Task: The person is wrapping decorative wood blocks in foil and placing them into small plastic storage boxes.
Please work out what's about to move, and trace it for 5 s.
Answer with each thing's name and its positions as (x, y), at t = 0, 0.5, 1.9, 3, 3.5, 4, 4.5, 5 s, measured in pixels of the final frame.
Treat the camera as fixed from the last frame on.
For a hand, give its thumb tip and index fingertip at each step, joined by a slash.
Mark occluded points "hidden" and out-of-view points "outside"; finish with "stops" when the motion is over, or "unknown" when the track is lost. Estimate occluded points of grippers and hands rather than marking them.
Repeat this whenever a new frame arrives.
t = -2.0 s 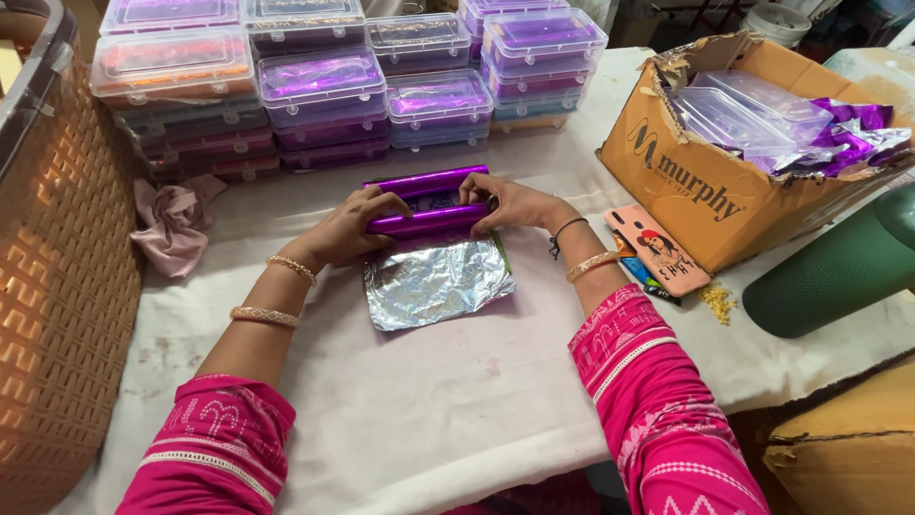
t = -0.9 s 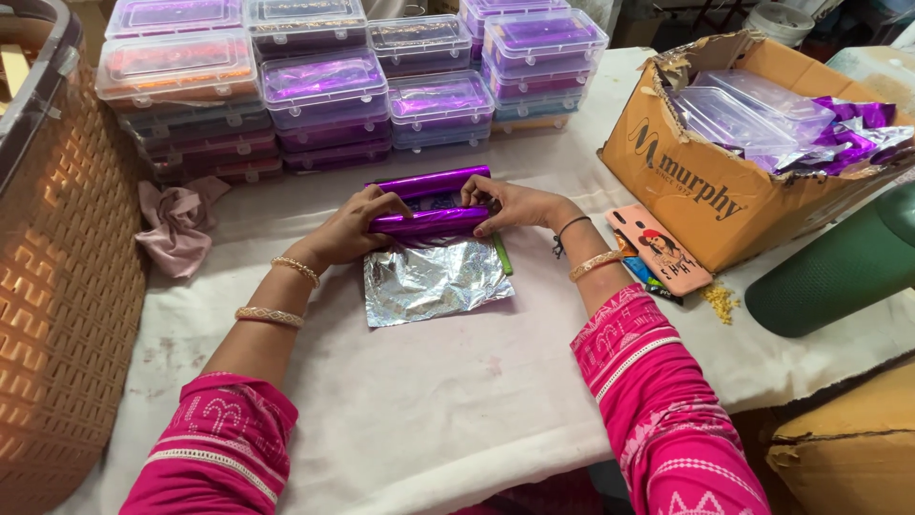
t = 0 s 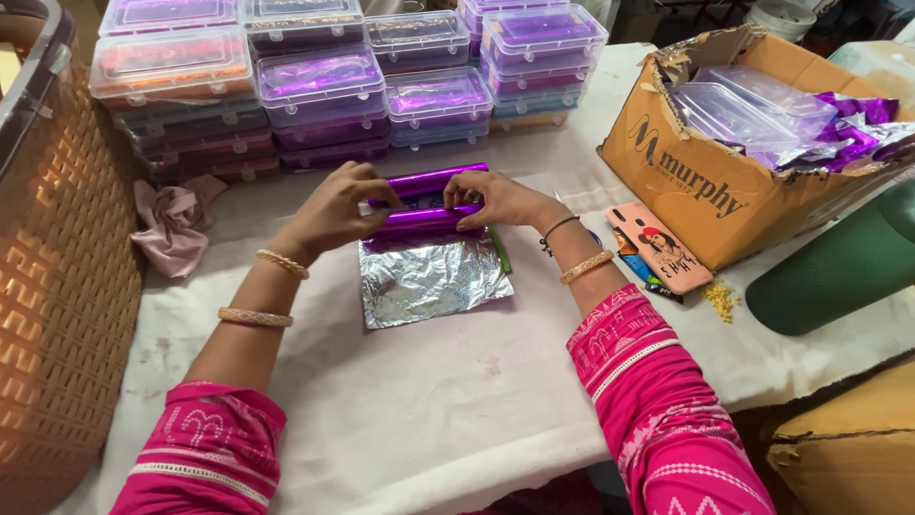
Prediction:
left hand: (383, 220)/(395, 211) (408, 236)/(422, 210) (406, 228)/(423, 212) (405, 231)/(421, 213) (405, 234)/(421, 209) (406, 231)/(419, 210) (406, 232)/(421, 212) (414, 242)/(420, 218)

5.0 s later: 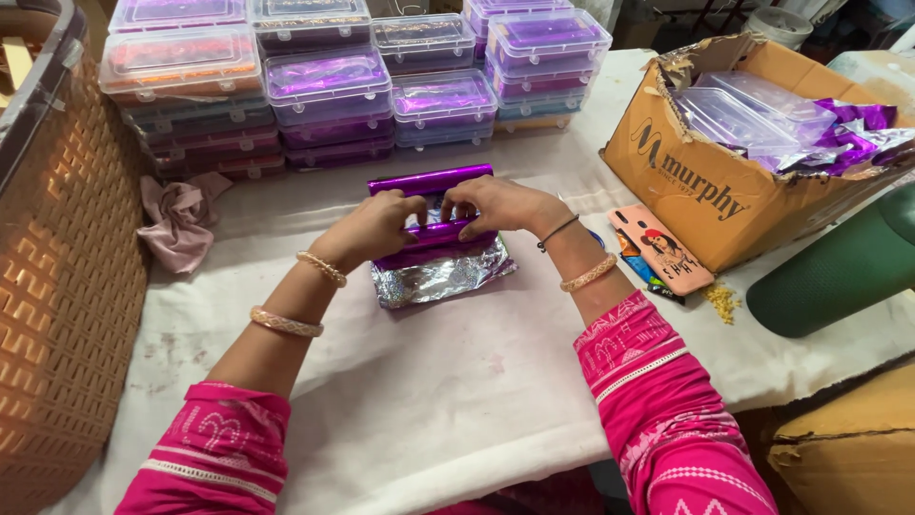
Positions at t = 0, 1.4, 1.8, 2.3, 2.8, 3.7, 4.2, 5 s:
shiny purple foil roll: (435, 236) (435, 235) (435, 237) (437, 238) (437, 245) (438, 260) (440, 264) (442, 235)
left hand: (416, 244)/(422, 221) (407, 249)/(408, 221) (413, 262)/(409, 222) (414, 266)/(407, 223) (413, 254)/(408, 230) (418, 275)/(400, 243) (420, 286)/(401, 254) (414, 263)/(399, 232)
right hand: (463, 243)/(446, 219) (471, 249)/(454, 215) (465, 247)/(457, 219) (461, 241)/(456, 222) (464, 252)/(457, 225) (465, 275)/(450, 236) (468, 284)/(450, 243) (471, 254)/(455, 219)

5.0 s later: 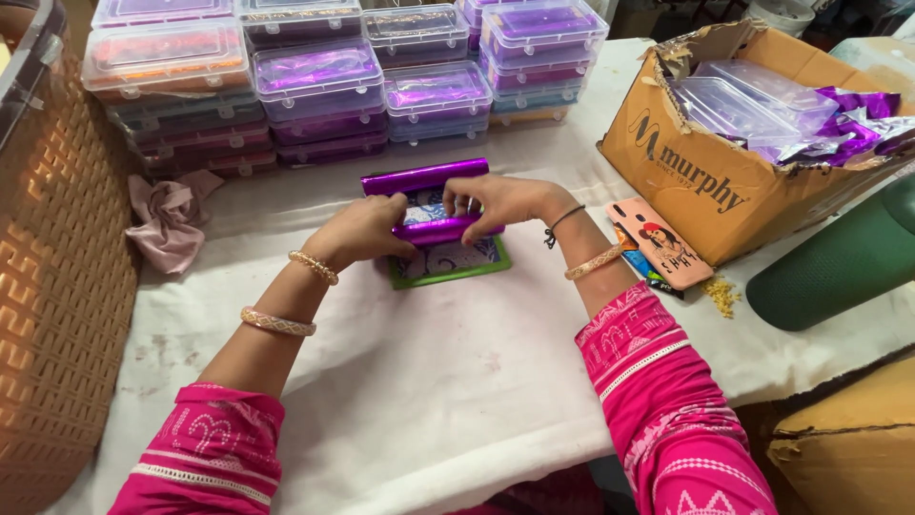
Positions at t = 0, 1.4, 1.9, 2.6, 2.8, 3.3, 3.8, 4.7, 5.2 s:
shiny purple foil roll: (439, 230) (432, 193) (433, 193) (443, 191) (444, 195) (441, 192) (447, 194) (451, 188) (444, 191)
left hand: (411, 258)/(396, 227) (403, 213)/(388, 185) (406, 215)/(389, 182) (406, 198)/(399, 189) (402, 195)/(397, 187) (405, 193)/(400, 193) (413, 196)/(410, 193) (408, 194)/(405, 187) (397, 201)/(397, 193)
right hand: (469, 248)/(452, 213) (464, 208)/(468, 178) (467, 208)/(471, 174) (365, 239)/(364, 222) (295, 470)/(250, 432) (315, 466)/(290, 409) (518, 460)/(518, 390) outside outside

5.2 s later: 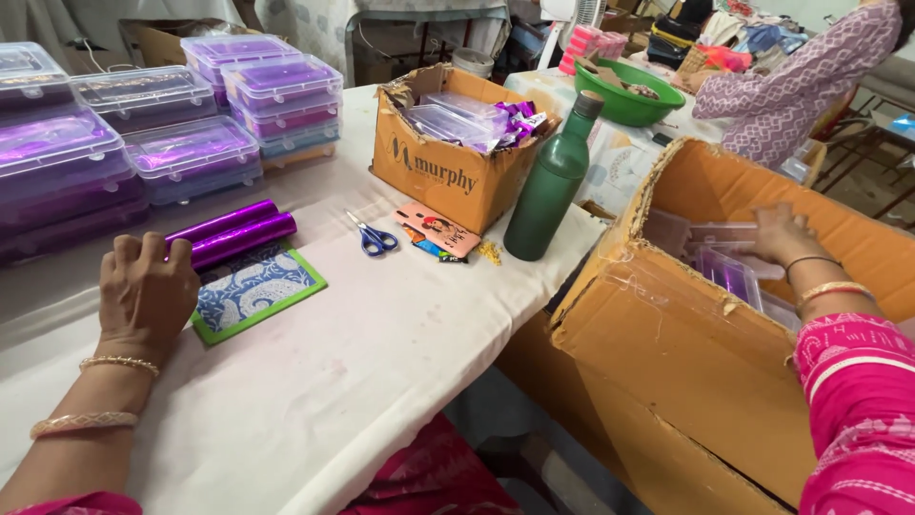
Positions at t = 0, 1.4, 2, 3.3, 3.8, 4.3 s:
clear box with purple foil inside: (729, 276) (691, 212) (697, 249) hidden hidden hidden
left hand: (182, 264)/(180, 256) (191, 264)/(189, 254) (189, 270)/(185, 259) stops
right hand: (729, 251)/(753, 208) (719, 193)/(714, 187) (739, 247)/(750, 228) unknown

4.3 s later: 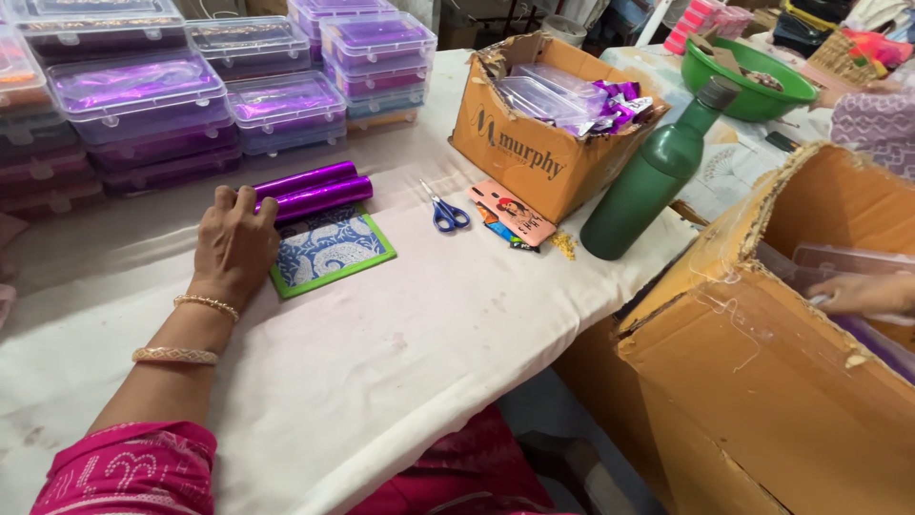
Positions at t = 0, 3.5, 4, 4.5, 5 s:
shiny purple foil roll: (313, 200) (305, 200) (293, 208) (304, 210) (304, 210)
empty clear plastic box: hidden (774, 211) (297, 223) (345, 268) (345, 268)
left hand: (265, 225)/(265, 210) (258, 220)/(260, 206) (239, 213)/(235, 208) (173, 194)/(173, 188) outside

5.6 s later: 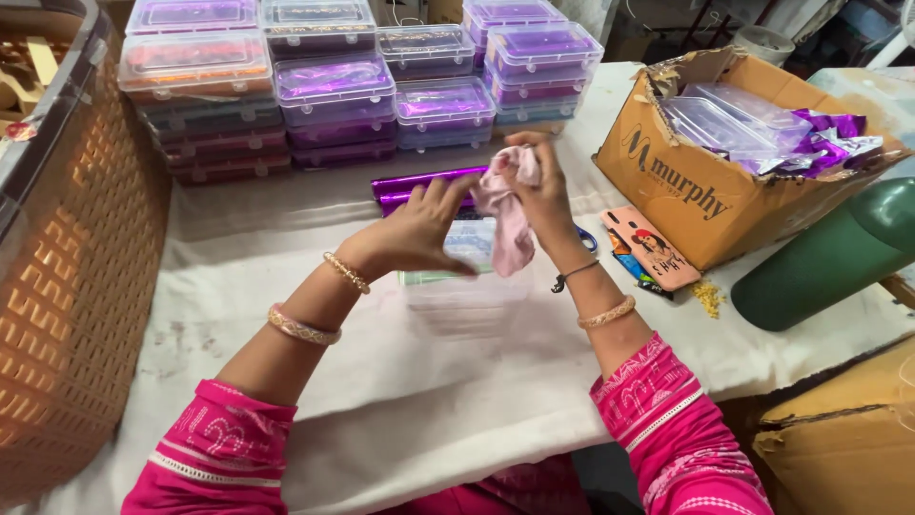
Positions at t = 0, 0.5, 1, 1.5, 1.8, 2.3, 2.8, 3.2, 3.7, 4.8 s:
empty clear plastic box: (460, 260) (464, 248) (471, 246) (469, 247) (465, 245) (457, 254) (450, 266) (461, 243) (458, 246) (466, 240)
pale pink cloth: (510, 205) (453, 198) (439, 213) (449, 229) (459, 245) (513, 217) (490, 197) (516, 193) (498, 200) (498, 175)
left hand: (472, 280)/(486, 191) (454, 297)/(434, 225) (432, 294)/(424, 215) (431, 295)/(424, 214) (430, 292)/(421, 209) (402, 277)/(444, 215) (491, 288)/(457, 229) (466, 291)/(471, 233) (443, 294)/(457, 229) (393, 156)/(418, 173)
right hand: (501, 172)/(509, 146) (449, 223)/(444, 201) (429, 255)/(422, 239) (437, 243)/(436, 235) (445, 266)/(454, 247) (491, 220)/(491, 220) (487, 195)/(484, 188) (495, 189)/(513, 187) (486, 197)/(487, 189) (486, 189)/(486, 166)

